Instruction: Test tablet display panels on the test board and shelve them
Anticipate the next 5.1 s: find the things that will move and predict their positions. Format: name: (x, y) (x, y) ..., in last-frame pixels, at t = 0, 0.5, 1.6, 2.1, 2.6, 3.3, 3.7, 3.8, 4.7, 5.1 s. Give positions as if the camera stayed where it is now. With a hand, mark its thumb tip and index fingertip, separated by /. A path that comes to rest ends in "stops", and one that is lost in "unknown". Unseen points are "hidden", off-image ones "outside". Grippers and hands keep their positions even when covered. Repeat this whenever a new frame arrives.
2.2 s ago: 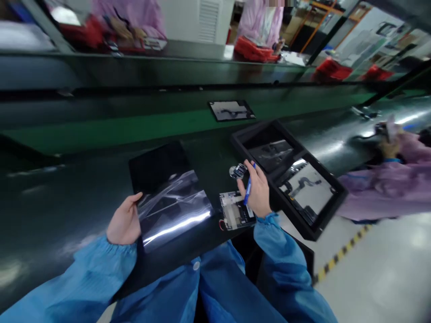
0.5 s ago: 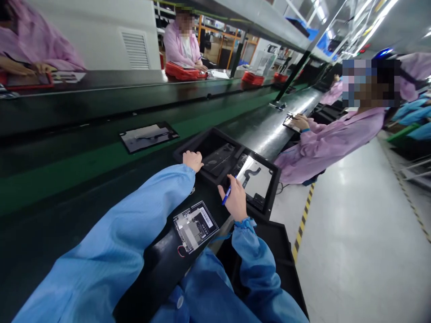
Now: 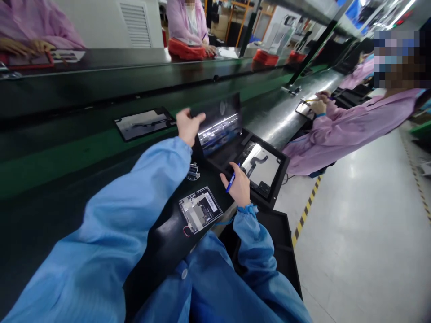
blue pen: (231, 182) (237, 183) (170, 241) (173, 229) (152, 205) (194, 204) (202, 206) stops
tablet display panel: (218, 126) (84, 201) (143, 213) (141, 213) (141, 214) stops
left hand: (200, 112)/(198, 112) (91, 249)/(102, 218) (113, 228)/(119, 213) (117, 229)/(119, 214) (127, 230)/(129, 219) (168, 220)/(169, 214) (175, 216)/(177, 215) (176, 216)/(177, 216) (178, 216)/(178, 216) (179, 217)/(180, 218)
right hand: (223, 174)/(230, 164) (226, 171)/(230, 163) (139, 243)/(154, 246) (140, 227)/(153, 229) (126, 206)/(132, 202) (170, 205)/(175, 204) (185, 202)/(185, 203) stops

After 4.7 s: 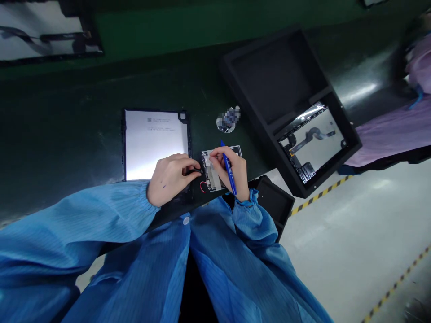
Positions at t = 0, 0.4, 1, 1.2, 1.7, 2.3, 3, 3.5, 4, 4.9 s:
blue pen: (228, 169) (228, 168) (225, 168) (224, 170) (236, 170) (211, 175) (211, 176) (240, 169) (240, 173) (190, 181)
tablet display panel: (156, 153) (156, 153) (156, 153) (156, 153) (156, 153) (151, 159) (143, 162) (147, 164) (150, 166) (146, 164)
left hand: (199, 170)/(199, 170) (201, 172)/(201, 173) (202, 172)/(203, 175) (201, 171)/(203, 171) (149, 169)/(143, 138) (79, 135)/(131, 144) (93, 139)/(123, 142) unknown
right hand: (211, 158)/(210, 158) (211, 160)/(210, 157) (206, 167)/(206, 161) (205, 167)/(208, 163) (216, 156)/(208, 144) (189, 201)/(190, 136) (186, 151)/(183, 121) (230, 155)/(228, 163) (221, 157)/(220, 154) (166, 178)/(196, 133)

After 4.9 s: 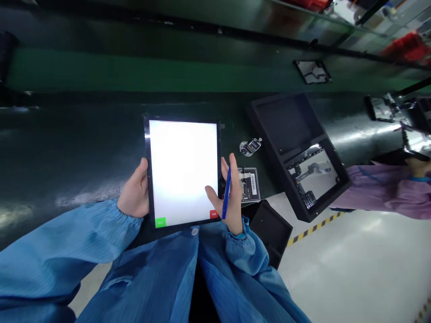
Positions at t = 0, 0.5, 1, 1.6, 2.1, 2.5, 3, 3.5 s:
blue pen: (227, 192) (254, 161) (269, 204) (226, 145) (244, 143) (234, 141) (233, 138) (248, 138)
tablet display panel: (184, 173) (193, 183) (196, 182) (193, 186) (194, 186) (195, 186) (196, 185) (193, 189)
clear protective film: (184, 173) (193, 183) (198, 178) (187, 182) (149, 154) (140, 126) (148, 123) (131, 149)
left hand: (150, 157)/(169, 158) (161, 182)/(171, 183) (160, 184)/(177, 178) (167, 185)/(182, 181) unknown
right hand: (208, 186)/(236, 156) (235, 140)/(239, 152) (238, 191)/(246, 195) (185, 143)/(197, 155) (225, 136)/(220, 109) (222, 122)/(212, 120) (223, 121)/(212, 122) (244, 120)/(223, 118)

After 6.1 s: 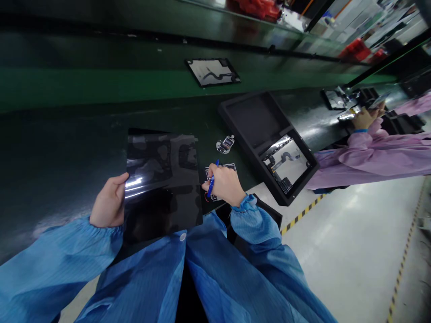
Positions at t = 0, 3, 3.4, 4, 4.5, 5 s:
blue pen: (212, 180) (302, 196) (303, 199) (269, 193) (196, 202) (196, 198)
tablet display panel: (288, 164) (295, 167) (309, 125) (159, 164) stops
left hand: (127, 182)/(128, 178) (293, 162)/(287, 157) (272, 138)/(278, 129) (139, 184)/(140, 167) (141, 184)/(145, 161) (141, 182)/(144, 159)
right hand: (209, 181)/(211, 177) (303, 186)/(309, 186) (299, 186)/(311, 184) (270, 177)/(263, 171) (165, 189)/(179, 199) (172, 187)/(184, 198)

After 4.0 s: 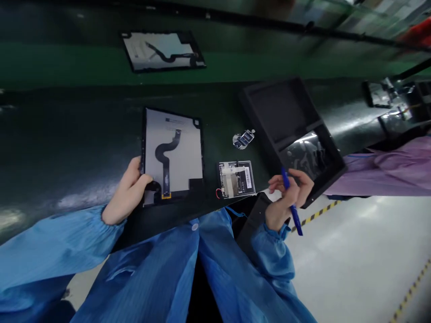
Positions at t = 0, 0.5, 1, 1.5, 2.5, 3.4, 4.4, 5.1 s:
blue pen: (291, 201) (208, 200) (209, 196) (201, 150) (230, 190) (235, 188) (244, 178) (243, 178)
tablet display panel: (173, 156) (175, 158) (174, 156) (180, 167) (189, 165) stops
left hand: (152, 175)/(154, 158) (154, 174)/(159, 152) (154, 173)/(158, 150) (160, 176)/(163, 154) (205, 176)/(209, 176) (214, 186)/(214, 185) (206, 184)/(204, 186) (209, 183)/(205, 186)
right hand: (295, 183)/(286, 175) (178, 183)/(191, 195) (185, 182)/(196, 194) (187, 147)/(188, 144) (213, 188)/(219, 187) (216, 180)/(227, 181) (228, 176)/(235, 167) (228, 175)/(235, 166)

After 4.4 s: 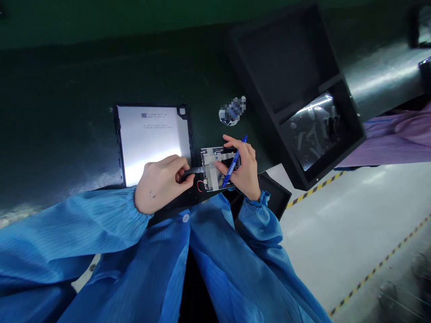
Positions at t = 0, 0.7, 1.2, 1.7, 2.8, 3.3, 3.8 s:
blue pen: (234, 161) (234, 162) (223, 162) (208, 178) (214, 175) (240, 171) (229, 188)
tablet display panel: (155, 151) (155, 151) (155, 151) (155, 151) (143, 165) (138, 160) hidden
right hand: (215, 161)/(224, 148) (215, 160)/(224, 147) (200, 165)/(217, 143) (195, 206)/(191, 148) (186, 154)/(182, 130) (233, 155)/(231, 165) (205, 167)/(219, 139)

